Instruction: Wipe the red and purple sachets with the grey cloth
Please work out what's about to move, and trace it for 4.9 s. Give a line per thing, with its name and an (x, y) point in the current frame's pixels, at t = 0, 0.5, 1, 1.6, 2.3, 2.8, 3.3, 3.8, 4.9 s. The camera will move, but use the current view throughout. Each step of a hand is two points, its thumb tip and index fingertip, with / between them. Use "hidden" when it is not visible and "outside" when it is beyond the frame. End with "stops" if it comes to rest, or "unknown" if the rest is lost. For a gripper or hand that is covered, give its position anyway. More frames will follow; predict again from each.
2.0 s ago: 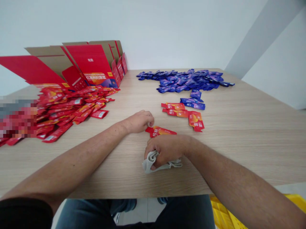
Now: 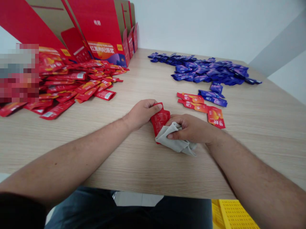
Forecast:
grey cloth: (174, 139) (164, 133) (167, 120) (169, 126) (168, 151) (173, 141) (192, 145) (190, 143) (164, 133)
red sachet: (161, 122) (163, 130) (164, 134) (161, 130) (158, 124) (159, 117) (163, 118) (157, 118) (162, 129)
left hand: (162, 106)/(158, 112) (165, 112)/(162, 114) (166, 111)/(162, 113) (164, 109)/(161, 112) (159, 104)/(156, 108) (158, 98)/(153, 104) (158, 106)/(159, 99) (159, 104)/(154, 103) (161, 111)/(160, 113)
right hand: (168, 139)/(165, 135) (169, 135)/(160, 133) (166, 119)/(163, 115) (170, 127)/(162, 126) (172, 151)/(161, 151) (167, 144)/(164, 139) (193, 142)/(181, 137) (191, 145)/(182, 140) (166, 131)/(160, 129)

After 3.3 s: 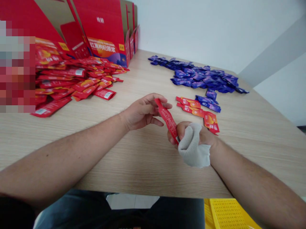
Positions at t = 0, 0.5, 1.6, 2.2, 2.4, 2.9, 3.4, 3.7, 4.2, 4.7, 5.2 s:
grey cloth: (193, 148) (191, 146) (165, 136) (164, 161) (167, 126) (162, 160) (186, 122) (182, 125) (180, 126) stops
red sachet: (168, 121) (161, 121) (163, 131) (161, 132) (161, 136) (160, 131) (158, 123) (145, 102) (115, 80) hidden hidden
left hand: (162, 109)/(162, 102) (161, 107)/(157, 105) (161, 114)/(161, 116) (160, 115)/(160, 116) (163, 117)/(161, 118) (160, 114)/(160, 116) (153, 106)/(153, 107) (135, 87)/(135, 90) (103, 65)/(104, 69) (71, 40)/(70, 44) (112, 77)/(111, 75)
right hand: (195, 144)/(183, 139) (193, 147)/(182, 142) (167, 134)/(161, 131) (168, 160)/(160, 159) (167, 127)/(162, 122) (166, 161)/(158, 161) (182, 115)/(181, 113) (176, 116)/(177, 115) (175, 117)/(175, 117) (174, 118)/(174, 118) (173, 119)/(172, 117)

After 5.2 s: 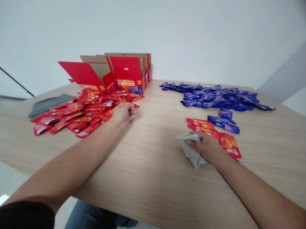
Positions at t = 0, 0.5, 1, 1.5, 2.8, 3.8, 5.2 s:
grey cloth: (192, 149) (193, 165) (192, 165) (193, 170) (164, 150) (161, 177) (173, 171)
red sachet: (201, 123) (201, 123) (203, 122) (181, 126) (164, 156) (159, 178) (165, 157)
left hand: (132, 106)/(132, 105) (177, 123)/(178, 120) (189, 121)/(187, 119) (170, 115)/(168, 115) (166, 135)/(163, 139) (166, 136)/(166, 139) (163, 140)/(165, 142)
right hand: (185, 141)/(185, 139) (185, 162)/(182, 158) (184, 162)/(183, 159) (186, 171)/(182, 166) (167, 154)/(160, 150) (164, 179)/(156, 175) (177, 171)/(166, 169)

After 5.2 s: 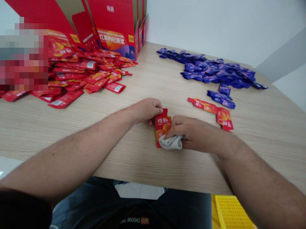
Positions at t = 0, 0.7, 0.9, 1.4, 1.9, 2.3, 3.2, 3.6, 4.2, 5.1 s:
grey cloth: (171, 142) (169, 130) (166, 124) (179, 116) (180, 113) (186, 108) (178, 113) (178, 113) (167, 148) (169, 121)
red sachet: (163, 129) (162, 131) (162, 132) (162, 130) (177, 124) (177, 121) (168, 133) (160, 133) (162, 129) (162, 135)
left hand: (161, 113)/(162, 115) (161, 114)/(163, 115) (160, 115)/(162, 116) (159, 115)/(165, 110) (161, 116)/(167, 114) (165, 107)/(167, 108) (165, 116)/(167, 112) stops
right hand: (174, 141)/(164, 140) (172, 130)/(163, 128) (168, 127)/(161, 123) (175, 118)/(172, 112) (175, 116)/(173, 110) (178, 111)/(176, 109) (175, 114)/(172, 108) (174, 114)/(172, 109) (171, 149)/(160, 148) (169, 122)/(163, 117)

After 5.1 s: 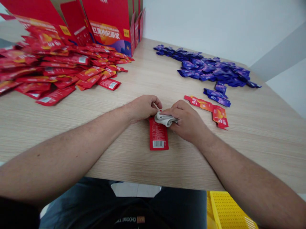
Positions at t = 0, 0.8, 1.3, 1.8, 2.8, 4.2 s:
grey cloth: (165, 119) (182, 114) (178, 116) (175, 121) (171, 135) (159, 123)
red sachet: (159, 133) (153, 112) hidden hidden hidden hidden
red sachet: (200, 104) (200, 104) (200, 104) (200, 104) (198, 97) (160, 127)
left hand: (160, 115)/(161, 110) (147, 95)/(147, 91) unknown
right hand: (165, 120)/(159, 115) (176, 108)/(175, 106) (171, 112)/(170, 110) (170, 121)/(166, 118) (168, 142)/(163, 138) (162, 126)/(155, 122)

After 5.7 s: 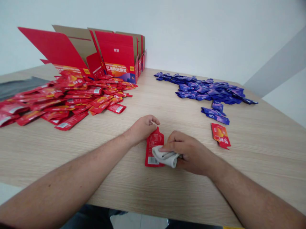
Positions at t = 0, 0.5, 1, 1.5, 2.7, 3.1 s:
grey cloth: (165, 156) (179, 134) (181, 133) (171, 178) (167, 166) (186, 148)
red sachet: (155, 149) (164, 147) (164, 143) (161, 149) (160, 152) (152, 140)
left hand: (156, 129)/(159, 127) (152, 135)/(160, 129) (157, 126)/(156, 129) (161, 130)/(160, 134) (160, 132)/(160, 135) (149, 121)/(148, 124)
right hand: (168, 159)/(160, 154) (175, 134)/(172, 128) (177, 134)/(174, 127) (173, 172)/(163, 175) (170, 168)/(160, 169) (178, 147)/(176, 143)

